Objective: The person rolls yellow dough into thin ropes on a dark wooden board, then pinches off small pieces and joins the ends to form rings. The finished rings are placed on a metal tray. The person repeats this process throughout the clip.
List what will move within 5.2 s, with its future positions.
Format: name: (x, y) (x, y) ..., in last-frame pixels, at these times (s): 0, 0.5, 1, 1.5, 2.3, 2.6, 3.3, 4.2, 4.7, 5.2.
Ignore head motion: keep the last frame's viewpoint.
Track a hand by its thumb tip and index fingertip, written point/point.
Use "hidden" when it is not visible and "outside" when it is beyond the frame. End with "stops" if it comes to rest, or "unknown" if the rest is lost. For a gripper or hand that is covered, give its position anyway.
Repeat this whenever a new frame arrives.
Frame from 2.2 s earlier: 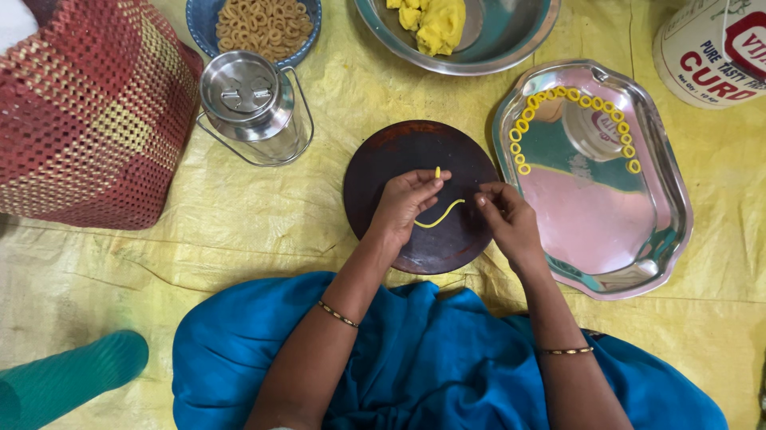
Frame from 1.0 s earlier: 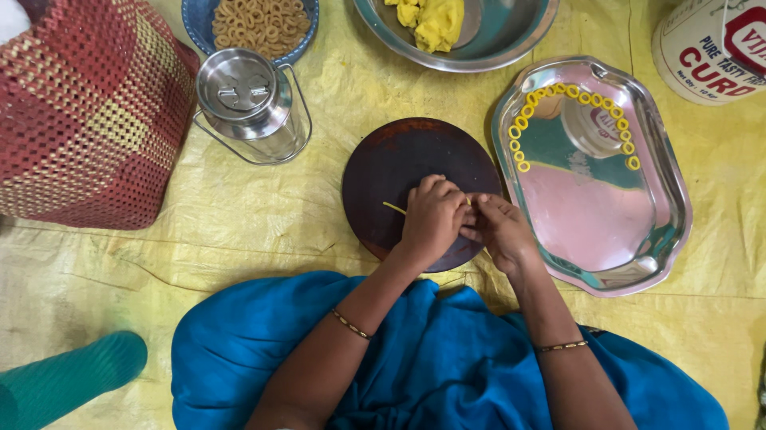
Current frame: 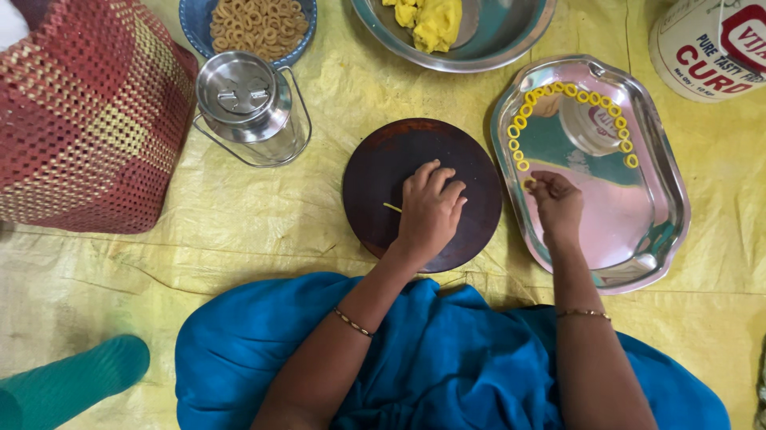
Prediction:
thin yellow dough rope: (394, 208) (394, 208) (394, 208) (394, 208) (431, 230) (441, 224) (453, 200) (458, 192) (459, 199) (444, 208)
left hand: (464, 200)/(462, 186) (458, 198)/(458, 185) (455, 194)/(454, 185) (441, 186)/(441, 181) (421, 184)/(420, 181) (442, 204)/(439, 200) (450, 205)/(441, 205) (458, 197)/(455, 194) (460, 198)/(461, 196) (452, 194)/(457, 202)
right hand: (532, 186)/(531, 176) (540, 181)/(538, 174) (540, 180)/(540, 171) (539, 175)/(539, 167) (473, 210)/(473, 204) (477, 207)/(474, 199) (495, 189)/(495, 184) (470, 193)/(479, 168) (475, 184)/(488, 166) (467, 203)/(458, 187)

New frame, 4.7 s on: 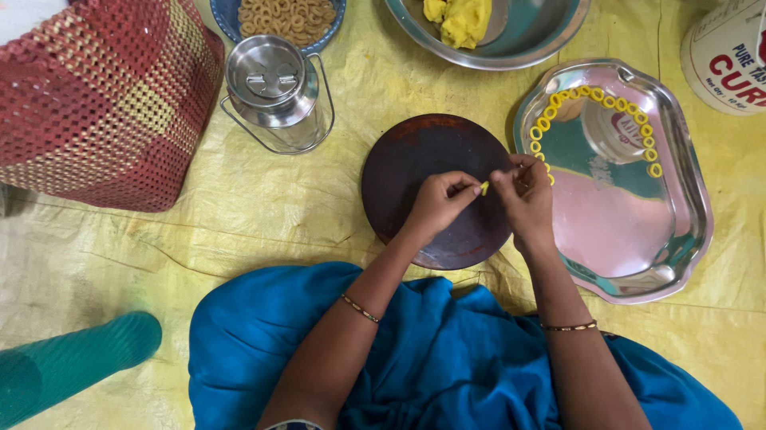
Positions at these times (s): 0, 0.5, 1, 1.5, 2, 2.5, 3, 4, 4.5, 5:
thin yellow dough rope: (483, 188) (472, 193) (469, 194) (465, 182) (459, 180) (449, 191) (459, 180) (468, 168) (476, 176) (453, 195)
left hand: (480, 188)/(481, 187) (473, 184)/(476, 193) (474, 184)/(479, 192) (463, 173)/(469, 181) (459, 169)/(468, 179) (463, 174)/(465, 180) (462, 170)/(468, 179) (458, 174)/(465, 175) (471, 184)/(472, 181) (468, 182)/(473, 185)
right hand: (496, 176)/(510, 158) (488, 193)/(480, 176) (482, 193)/(478, 179) (477, 197)/(471, 182) (469, 195)/(467, 190) (498, 183)/(500, 173) (472, 196)/(468, 184) (487, 187)/(482, 178) (478, 186)/(489, 164) (486, 179)/(495, 165)

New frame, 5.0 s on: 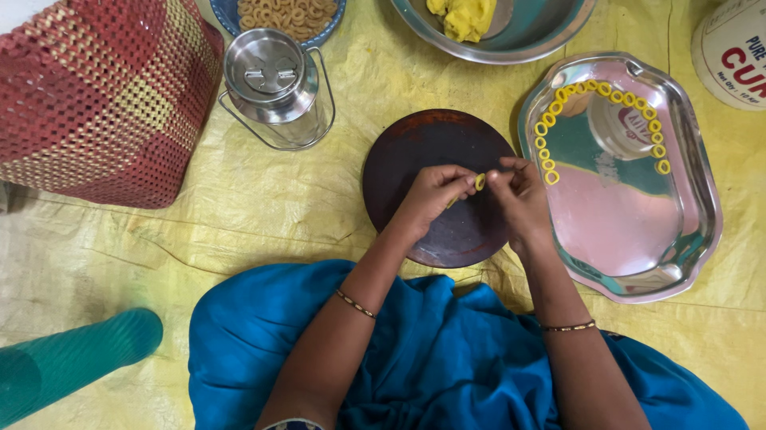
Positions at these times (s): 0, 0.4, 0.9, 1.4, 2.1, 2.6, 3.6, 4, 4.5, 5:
thin yellow dough rope: (456, 197) (451, 201) (445, 205) (431, 216) hidden hidden hidden hidden hidden hidden
small yellow dough ring: (480, 182) (471, 187) (471, 193) (471, 195) (482, 184) (477, 185) (471, 182) (468, 173) stops
left hand: (473, 179)/(479, 182) (469, 179)/(470, 188) (466, 187)/(466, 193) (464, 187)/(460, 191) (479, 188)/(482, 173) (476, 188)/(472, 183) (468, 181)/(473, 184) (465, 177)/(474, 169) stops
right hand: (492, 176)/(502, 161) (489, 179)/(490, 165) (469, 200)/(464, 184) (473, 196)/(471, 190) (485, 191)/(487, 166) (482, 196)/(485, 164) (502, 176)/(503, 154) (499, 177)/(501, 158) (499, 174)/(500, 159) (496, 175)/(495, 160)

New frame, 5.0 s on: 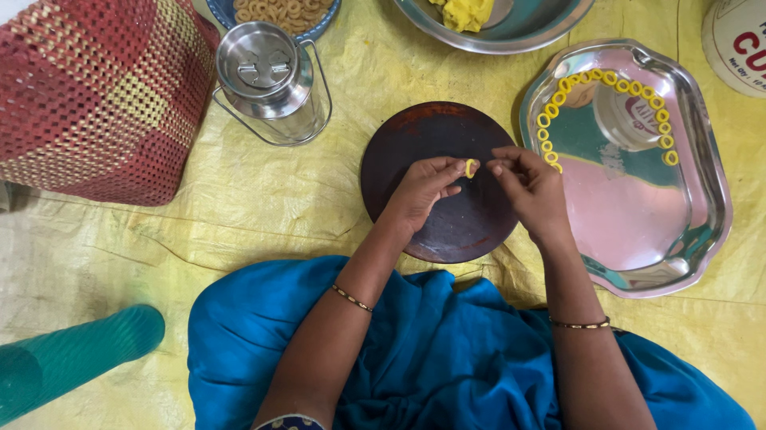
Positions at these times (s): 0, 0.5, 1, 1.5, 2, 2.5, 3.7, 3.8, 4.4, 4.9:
thin yellow dough rope: hidden hidden hidden hidden hidden (429, 187) (471, 162) (476, 161) (461, 168) (466, 178)
small yellow dough ring: (469, 168) (472, 172) (499, 170) (560, 185) (560, 182) (553, 183) stops
left hand: (463, 166)/(472, 167) (466, 171)/(475, 173) (477, 189)/(485, 182) (473, 182)/(478, 179) (466, 178)/(472, 172) (426, 148)/(427, 146) (455, 171)/(464, 158) (453, 163)/(461, 157) (453, 155)/(455, 147) (460, 163)/(458, 150)
right hand: (497, 169)/(496, 154) (486, 174)/(486, 161) (508, 173)/(508, 167) (563, 187)/(570, 180) (575, 183)/(576, 175) (455, 185)/(454, 166) (507, 156)/(505, 152) (508, 154)/(503, 152) (483, 169)/(485, 157) (483, 166)/(487, 157)

